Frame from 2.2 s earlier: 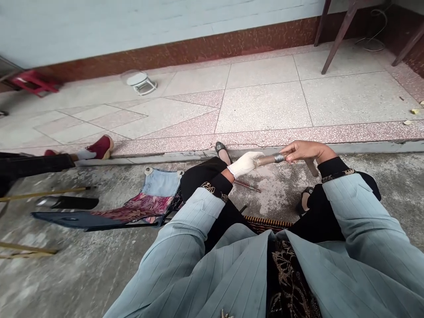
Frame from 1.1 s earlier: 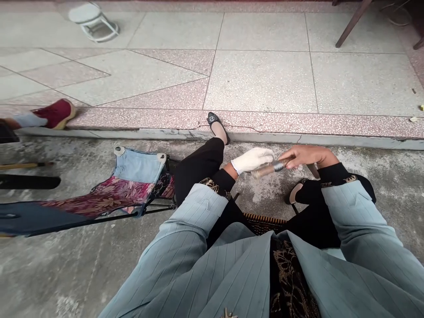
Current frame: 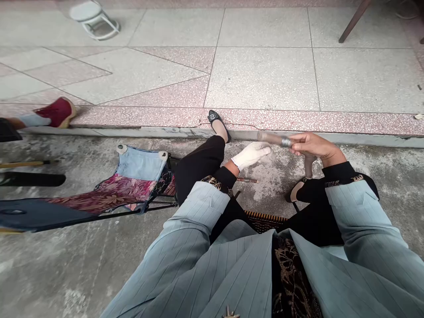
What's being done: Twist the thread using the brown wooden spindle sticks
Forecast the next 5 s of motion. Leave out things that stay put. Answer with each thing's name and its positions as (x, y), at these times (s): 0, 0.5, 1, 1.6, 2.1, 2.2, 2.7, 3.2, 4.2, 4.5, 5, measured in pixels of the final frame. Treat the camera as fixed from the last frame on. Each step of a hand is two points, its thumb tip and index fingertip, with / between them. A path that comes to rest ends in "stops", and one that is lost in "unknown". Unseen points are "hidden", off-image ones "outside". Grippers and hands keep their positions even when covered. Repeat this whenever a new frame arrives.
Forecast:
bent wooden stick wound with gray thread: (292, 144) (289, 138) (289, 162) (288, 147) (298, 159) (298, 149) (288, 146) (292, 157) (289, 166) (299, 138) (289, 143)
left hand: (272, 151)/(271, 156) (278, 160)/(273, 166) (274, 155)/(273, 158) (281, 163)/(275, 169) (280, 158)/(277, 163) (280, 155)/(278, 162) (278, 161)/(274, 167) (278, 157)/(277, 161) (276, 164)/(274, 167) (279, 153)/(279, 160) (286, 163)/(275, 174)
right hand: (290, 150)/(280, 145) (287, 142)/(286, 138) (290, 167)/(283, 166) (286, 151)/(284, 149) (300, 164)/(287, 162) (299, 154)/(288, 152) (286, 150)/(284, 148) (294, 163)/(284, 161) (289, 171)/(289, 170) (298, 143)/(291, 142) (287, 148)/(286, 145)

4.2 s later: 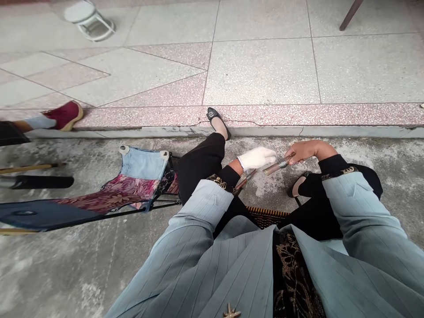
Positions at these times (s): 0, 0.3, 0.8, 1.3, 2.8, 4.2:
bent wooden stick wound with gray thread: (289, 161) (298, 132) (288, 138) (293, 157) (295, 127) (287, 160)
thin reddish-brown wooden spindle: (246, 179) (246, 180) (248, 180) (247, 182) (255, 173) (268, 175)
left hand: (276, 159)/(274, 162) (278, 148)/(278, 155) (286, 158)/(275, 170) (280, 152)/(272, 160) (283, 157)/(278, 165) (274, 150)/(269, 156)
right hand: (289, 166)/(289, 165) (297, 137)/(290, 136) (287, 142)/(286, 140) (295, 163)/(287, 162) (290, 129)/(292, 130) (289, 163)/(283, 160)

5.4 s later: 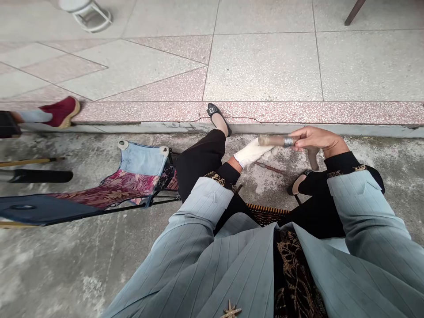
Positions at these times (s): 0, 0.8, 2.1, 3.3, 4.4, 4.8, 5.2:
bent wooden stick wound with gray thread: (295, 142) (288, 160) (294, 136) (287, 130) (290, 157) (299, 124) (288, 132)
thin reddish-brown wooden spindle: (269, 168) (265, 164) (268, 164) (262, 165) (261, 163) (262, 164) (260, 160)
left hand: (279, 144)/(274, 153) (275, 146)/(270, 152) (279, 144)/(277, 154) (282, 151)/(279, 160) (276, 156)/(273, 160) (279, 144)/(277, 153) (283, 153)/(278, 161)
right hand: (296, 147)/(285, 145) (289, 164)/(289, 164) (295, 141)/(287, 139) (286, 134)/(285, 130) (289, 162)/(291, 163) (298, 129)/(295, 131) (284, 136)/(283, 135)

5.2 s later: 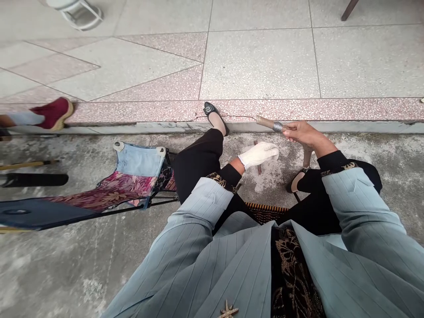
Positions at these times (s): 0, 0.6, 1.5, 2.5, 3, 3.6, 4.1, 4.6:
bent wooden stick wound with gray thread: (285, 130) (287, 156) (286, 144) (288, 148) (293, 122) (284, 158) (287, 132) (294, 157)
thin reddish-brown wooden spindle: (258, 159) (257, 161) (251, 157) (254, 160) (255, 165) (255, 171) (262, 170) (257, 177)
left hand: (280, 151)/(276, 159) (275, 153)/(271, 156) (275, 152)/(272, 158) (273, 147)/(270, 153) (277, 146)/(273, 154) (270, 145)/(268, 150) (278, 148)/(273, 155) (280, 156)/(273, 160)
right hand: (281, 134)/(280, 133) (288, 159)/(288, 159) (286, 148)/(286, 147) (288, 153)/(286, 151) (289, 126)/(294, 127) (286, 161)/(289, 161) (283, 137)/(287, 136) (295, 165)/(293, 163)

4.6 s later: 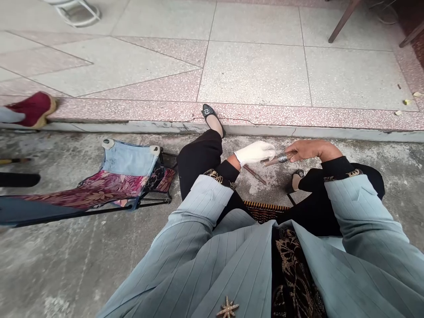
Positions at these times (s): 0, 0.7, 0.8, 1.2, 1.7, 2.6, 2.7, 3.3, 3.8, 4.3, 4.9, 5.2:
bent wooden stick wound with gray thread: (289, 156) (294, 136) (296, 133) (293, 130) (295, 158) (289, 156) (289, 159) (295, 130) (287, 154) (291, 132) (291, 143) (293, 128)
left hand: (277, 154)/(270, 158) (276, 138)/(278, 141) (276, 137)/(278, 141) (278, 147)/(280, 149) (279, 151)/(279, 153) (275, 153)/(274, 156) (274, 150)/(273, 152) (280, 158)/(280, 162) (270, 143)/(269, 146) (278, 156)/(276, 160) (276, 147)/(273, 150) (278, 150)/(276, 155)
right hand: (290, 164)/(288, 162) (295, 140)/(291, 140) (296, 135)/(290, 135) (285, 131)/(290, 133) (298, 164)/(290, 160) (291, 161)/(291, 161) (290, 165)/(288, 165) (292, 134)/(293, 133) (288, 163)/(283, 161) (286, 136)/(288, 137) (291, 151)/(285, 148) (288, 131)/(294, 133)

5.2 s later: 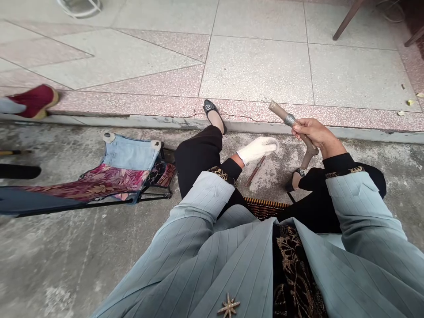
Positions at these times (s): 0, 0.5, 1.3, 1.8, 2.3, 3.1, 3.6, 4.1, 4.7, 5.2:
bent wooden stick wound with gray thread: (296, 125) (288, 148) (288, 148) (296, 124) (288, 147) (295, 127) (287, 163) (292, 129) (290, 154) (297, 125)
thin reddish-brown wooden spindle: (256, 170) (258, 172) (258, 172) (260, 172) (264, 170) (263, 167) (267, 167) (267, 164) (269, 168) (269, 172)
left hand: (280, 147)/(278, 153) (274, 147)/(273, 150) (276, 148)/(274, 151) (277, 149)/(275, 152) (276, 152)/(274, 156) (280, 150)/(277, 154) (276, 159)/(275, 161) (281, 154)/(278, 159) (277, 145)/(274, 147) (284, 155)/(280, 162)
right hand: (291, 128)/(296, 131) (288, 155)/(285, 153) (289, 153)/(286, 152) (292, 130)/(296, 130) (288, 152)/(287, 150) (289, 133)/(293, 132) (291, 169)/(288, 168) (288, 134)/(290, 133) (293, 161)/(285, 159) (291, 129)/(293, 129)

